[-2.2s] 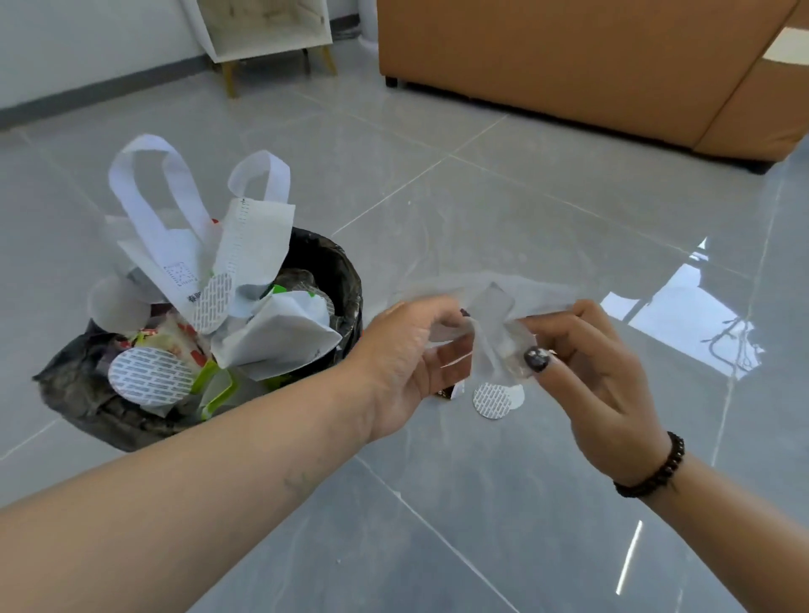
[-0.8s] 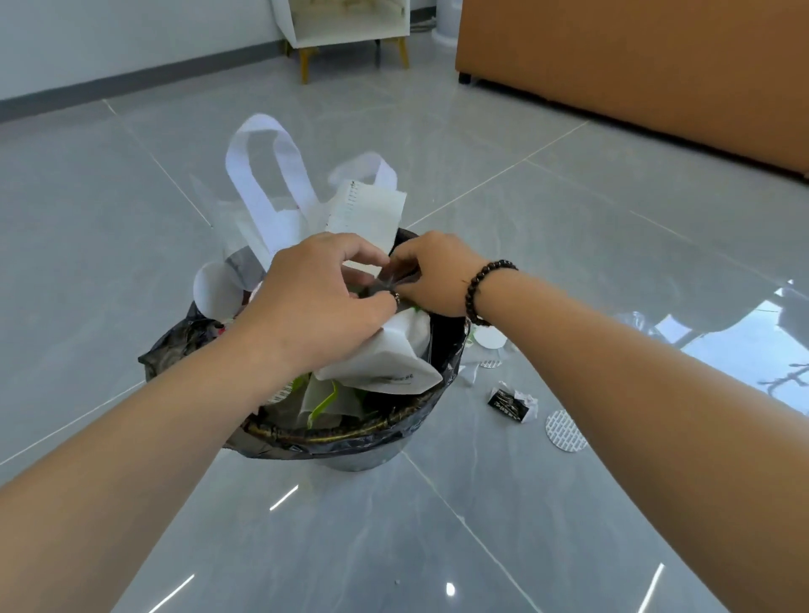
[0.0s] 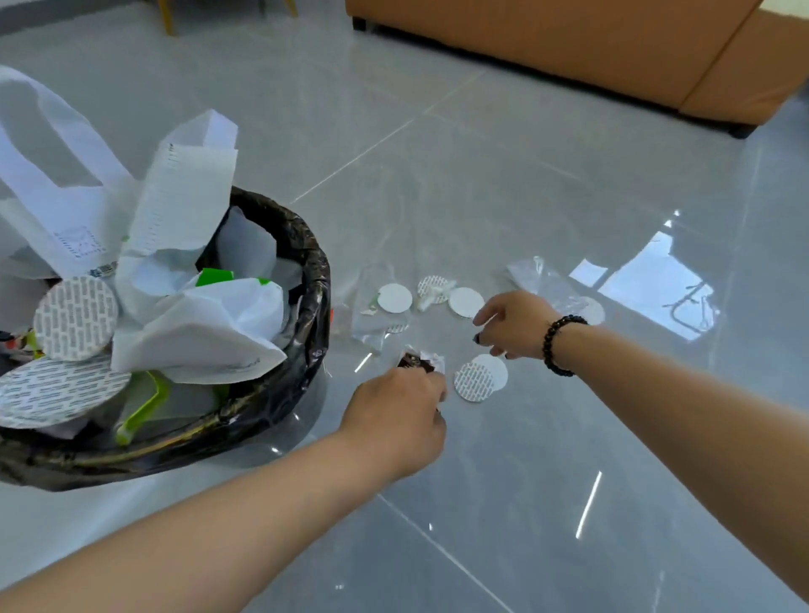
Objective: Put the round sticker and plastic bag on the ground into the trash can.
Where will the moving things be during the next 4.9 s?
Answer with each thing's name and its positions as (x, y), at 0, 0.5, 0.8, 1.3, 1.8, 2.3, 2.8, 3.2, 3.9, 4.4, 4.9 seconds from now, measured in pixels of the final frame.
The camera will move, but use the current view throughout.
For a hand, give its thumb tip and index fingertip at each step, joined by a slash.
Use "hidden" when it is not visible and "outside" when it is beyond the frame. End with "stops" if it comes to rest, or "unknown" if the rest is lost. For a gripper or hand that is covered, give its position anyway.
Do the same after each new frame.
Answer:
small black wrapper: (418, 363) (443, 371) (436, 360) (353, 323) (326, 318) (339, 291) (354, 301) (383, 330) (371, 364) (359, 366) (378, 356)
printed round sticker: (473, 382) (472, 377) (479, 379) (524, 365) hidden hidden hidden hidden (511, 386) (535, 393) (515, 409)
white round sticker: (493, 372) (493, 372) (493, 372) (493, 372) (497, 372) (498, 385) (440, 421) (494, 347) (513, 407) (519, 400) (504, 415)
clear packet with red label: hidden (333, 319) (333, 319) (319, 320) (326, 325) (350, 303) (359, 315) (364, 392) (361, 434) (363, 446) (381, 455)
crumpled clear plastic bag: (375, 310) (375, 310) (375, 310) (375, 310) (375, 310) (375, 310) (379, 319) (424, 348) (417, 389) (413, 390) (444, 380)
printed round sticker: (394, 298) (394, 298) (394, 298) (394, 298) (394, 298) (394, 298) (394, 298) (450, 346) (439, 353) stops
small green and white scrap: hidden (387, 304) (387, 304) (387, 304) (387, 304) (387, 304) (387, 304) (431, 342) (462, 395) stops
left hand: (434, 400)/(441, 385) (420, 380)/(429, 353) (439, 365)/(436, 362) (354, 326)/(347, 332) (335, 321)/(313, 312) (337, 296)/(329, 295) (389, 322)/(362, 323) (409, 355)/(400, 354) (403, 389)/(404, 387) (396, 393)/(390, 390) (421, 383)/(414, 381)
right hand: (480, 338)/(476, 329) (463, 400)/(478, 360) (477, 393)/(489, 368) (511, 352)/(520, 348) (492, 393)/(496, 362) (490, 400)/(501, 388) (424, 434)/(435, 424) (483, 360)/(489, 351) (493, 397)/(507, 371) (514, 417)/(530, 385) (506, 416)/(503, 414)

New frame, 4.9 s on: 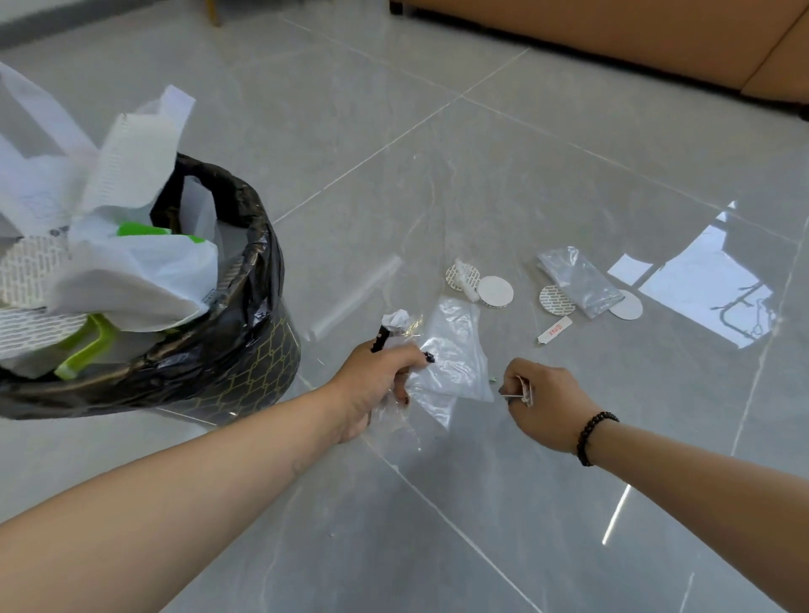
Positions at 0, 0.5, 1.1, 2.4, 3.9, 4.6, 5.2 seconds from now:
small black wrapper: (386, 332) (303, 337) (274, 351) (298, 322) outside outside outside
white round sticker: (514, 396) (393, 192) (86, 217) (86, 217) hidden hidden hidden
clear packet with red label: (386, 430) (316, 429) (280, 443) (323, 362) outside outside outside
crumpled clear plastic bag: (451, 358) (357, 360) (297, 382) (401, 272) outside (22, 237) (31, 237)
left hand: (429, 360)/(422, 359) (352, 364)/(346, 374) (291, 384)/(310, 376) (341, 329)/(340, 342) outside outside outside
right hand: (517, 398)/(514, 395) (406, 216)/(427, 210) (131, 157)/(139, 153) (410, 260)/(408, 231) outside (122, 181)/(92, 183) (181, 176)/(109, 115)

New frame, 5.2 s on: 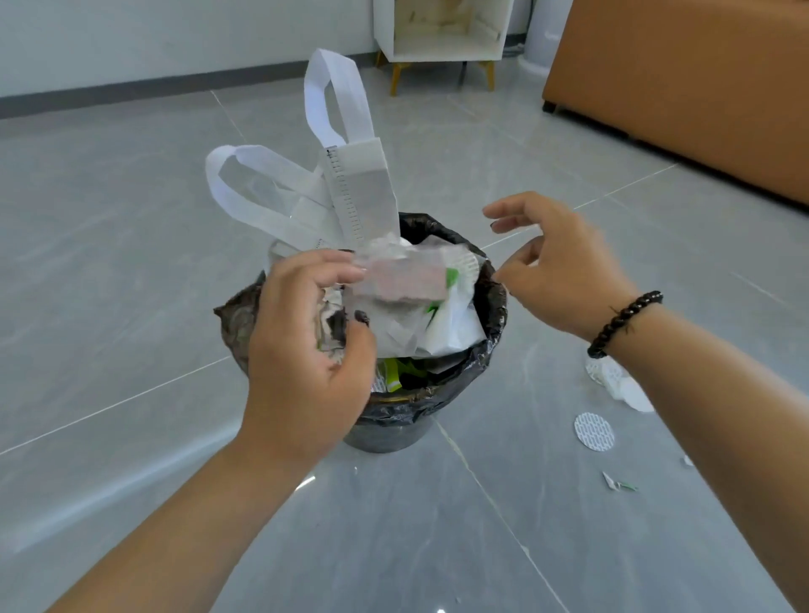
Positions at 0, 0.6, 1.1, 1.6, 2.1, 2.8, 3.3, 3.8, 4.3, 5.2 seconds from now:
clear packet with red label: (339, 247) (402, 219) hidden hidden hidden hidden hidden hidden hidden hidden
printed round sticker: (594, 431) (594, 431) (598, 435) (599, 440) (648, 485) stops
small green and white scrap: (617, 484) (617, 484) (661, 485) (708, 486) outside outside hidden hidden hidden hidden
flat clear plastic bag: hidden (756, 409) (756, 409) (756, 409) (756, 409) (756, 409) (766, 405) (749, 414) outside (711, 387)
left hand: (349, 319)/(359, 272) (615, 471)/(628, 459) (601, 440)/(598, 404) (610, 452)/(598, 440) (751, 382)/(780, 394) outside (681, 364)/(699, 358) (699, 386)/(695, 392) (803, 429)/outside (711, 382)/(717, 381)
right hand: (511, 262)/(484, 210) (698, 461)/(698, 456) (603, 490)/(609, 487) (686, 487)/(693, 486) outside outside (808, 424)/outside (750, 404)/(772, 409) outside outside

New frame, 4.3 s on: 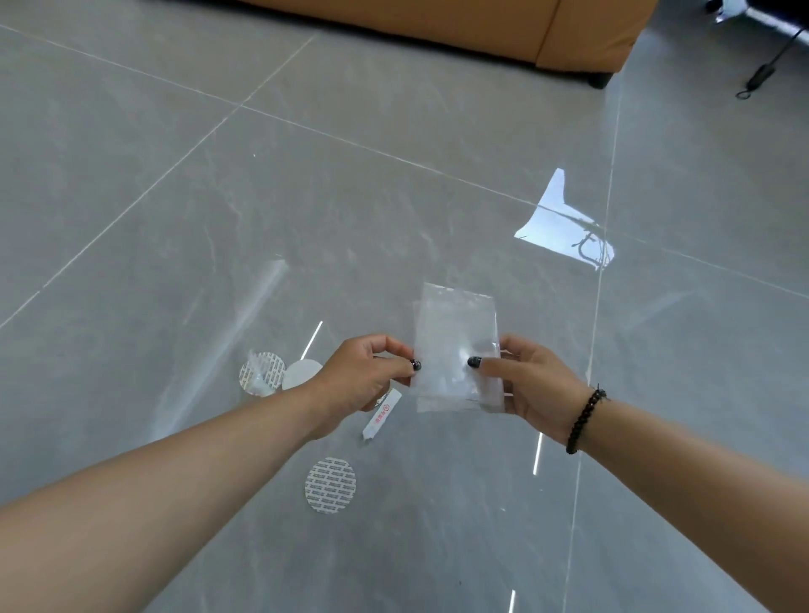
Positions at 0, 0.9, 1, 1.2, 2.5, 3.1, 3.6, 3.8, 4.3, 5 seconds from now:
flat clear plastic bag: (455, 348) (336, 352) (324, 353) (270, 373) (256, 411) (224, 383) (223, 416) (211, 418) (228, 376) (259, 411)
white round sticker: hidden (455, 349) (457, 348) (453, 353) (312, 394) (329, 399) (325, 409) (297, 395) (361, 360) (334, 388)
printed round sticker: (260, 373) (260, 373) (260, 373) (260, 373) (260, 373) (260, 373) (264, 404) (257, 395) (336, 363) (317, 392)
white round sticker: hidden hidden hidden hidden hidden hidden hidden hidden (243, 394) (258, 425)
small rolled plastic scrap: (258, 374) (258, 374) (258, 374) (258, 374) hidden (233, 341) hidden hidden hidden hidden
left hand: (407, 370)/(413, 363) (332, 347)/(337, 343) (313, 348)/(321, 345) (263, 356)/(280, 337) (265, 372)/(251, 375) (246, 359)/(234, 351) (257, 405)/(232, 397) (260, 407)/(247, 396) (263, 376)/(246, 358) (260, 418)/(256, 396)
right hand: (469, 365)/(466, 355) (459, 358)/(475, 326) (450, 361)/(469, 324) (446, 367)/(460, 338) (309, 394)/(308, 369) (324, 399)/(323, 383) (320, 410)/(305, 368) (283, 400)/(278, 373) (345, 364)/(347, 356) (318, 394)/(318, 369)

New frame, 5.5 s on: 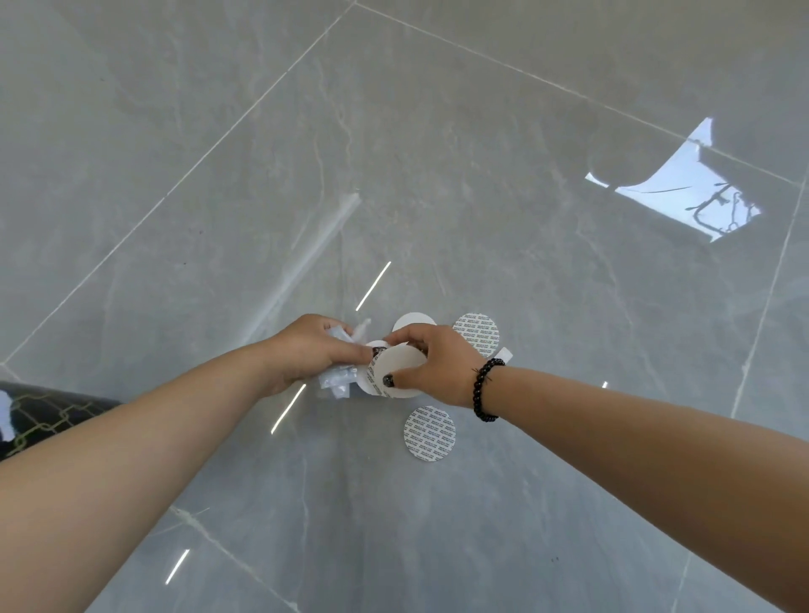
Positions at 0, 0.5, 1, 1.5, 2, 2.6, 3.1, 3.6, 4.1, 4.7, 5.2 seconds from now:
printed round sticker: (430, 432) (435, 448) (436, 432) hidden hidden hidden hidden hidden hidden hidden hidden
flat clear plastic bag: (341, 367) (428, 442) (390, 431) (388, 310) (415, 325) (343, 300) hidden hidden outside hidden hidden
white round sticker: (403, 369) (526, 426) (545, 405) (531, 339) (513, 353) (500, 329) outside outside outside stops
printed round sticker: (389, 372) (508, 431) (532, 419) hidden hidden hidden hidden hidden hidden hidden hidden
white round sticker: (413, 325) (413, 325) (413, 325) (417, 336) (419, 338) (371, 293) hidden hidden hidden hidden hidden
white round sticker: (373, 369) (488, 437) (513, 422) (512, 344) (497, 345) (475, 347) outside hidden hidden hidden hidden
printed round sticker: hidden hidden hidden (427, 353) (427, 353) (427, 353) (427, 353) (427, 353) (427, 353) (427, 353) (404, 347)
left hand: (379, 356)/(354, 355) (432, 461)/(440, 413) (437, 438)/(429, 426) (415, 328)/(412, 291) (423, 352)/(404, 310) (391, 295)/(332, 287) unknown
right hand: (387, 377)/(384, 342) (511, 431)/(508, 419) (527, 408)/(534, 402) (529, 336)/(528, 311) (507, 350)/(496, 326) (480, 328)/(473, 306) outside outside outside (63, 521)/outside (469, 414)/(444, 406)

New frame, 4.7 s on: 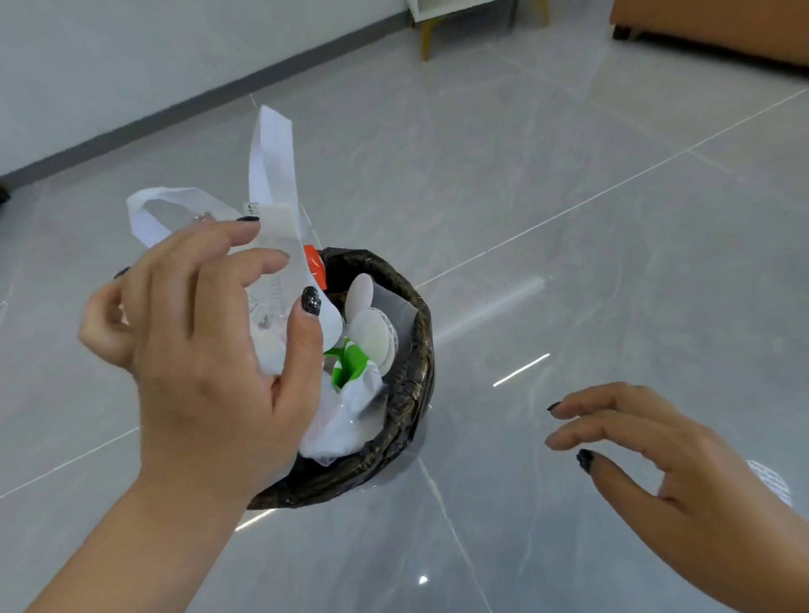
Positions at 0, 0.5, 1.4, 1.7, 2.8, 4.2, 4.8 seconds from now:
trash can with black liner: (335, 386) (335, 386) (335, 386) (335, 386) (335, 386) (306, 386) (587, 421)
printed round sticker: (803, 504) (803, 504) (803, 504) (805, 499) (681, 439) (384, 347) (384, 347)
white label strip with red text: (792, 550) (792, 550) (774, 554) hidden hidden hidden outside
printed round sticker: (769, 483) (721, 463) (654, 435) (628, 420) (687, 392) hidden hidden
left hand: (295, 292)/(276, 260) (748, 436)/(750, 407) (691, 483)/(658, 417) (639, 434)/(625, 400) (746, 408)/(688, 369) (367, 294)/(378, 327) outside/(799, 357)
right hand: (578, 454)/(547, 451) (808, 568)/(771, 543) (785, 550)/(773, 535) (808, 529)/outside (652, 441)/(647, 448) (409, 362)/(425, 383) outside

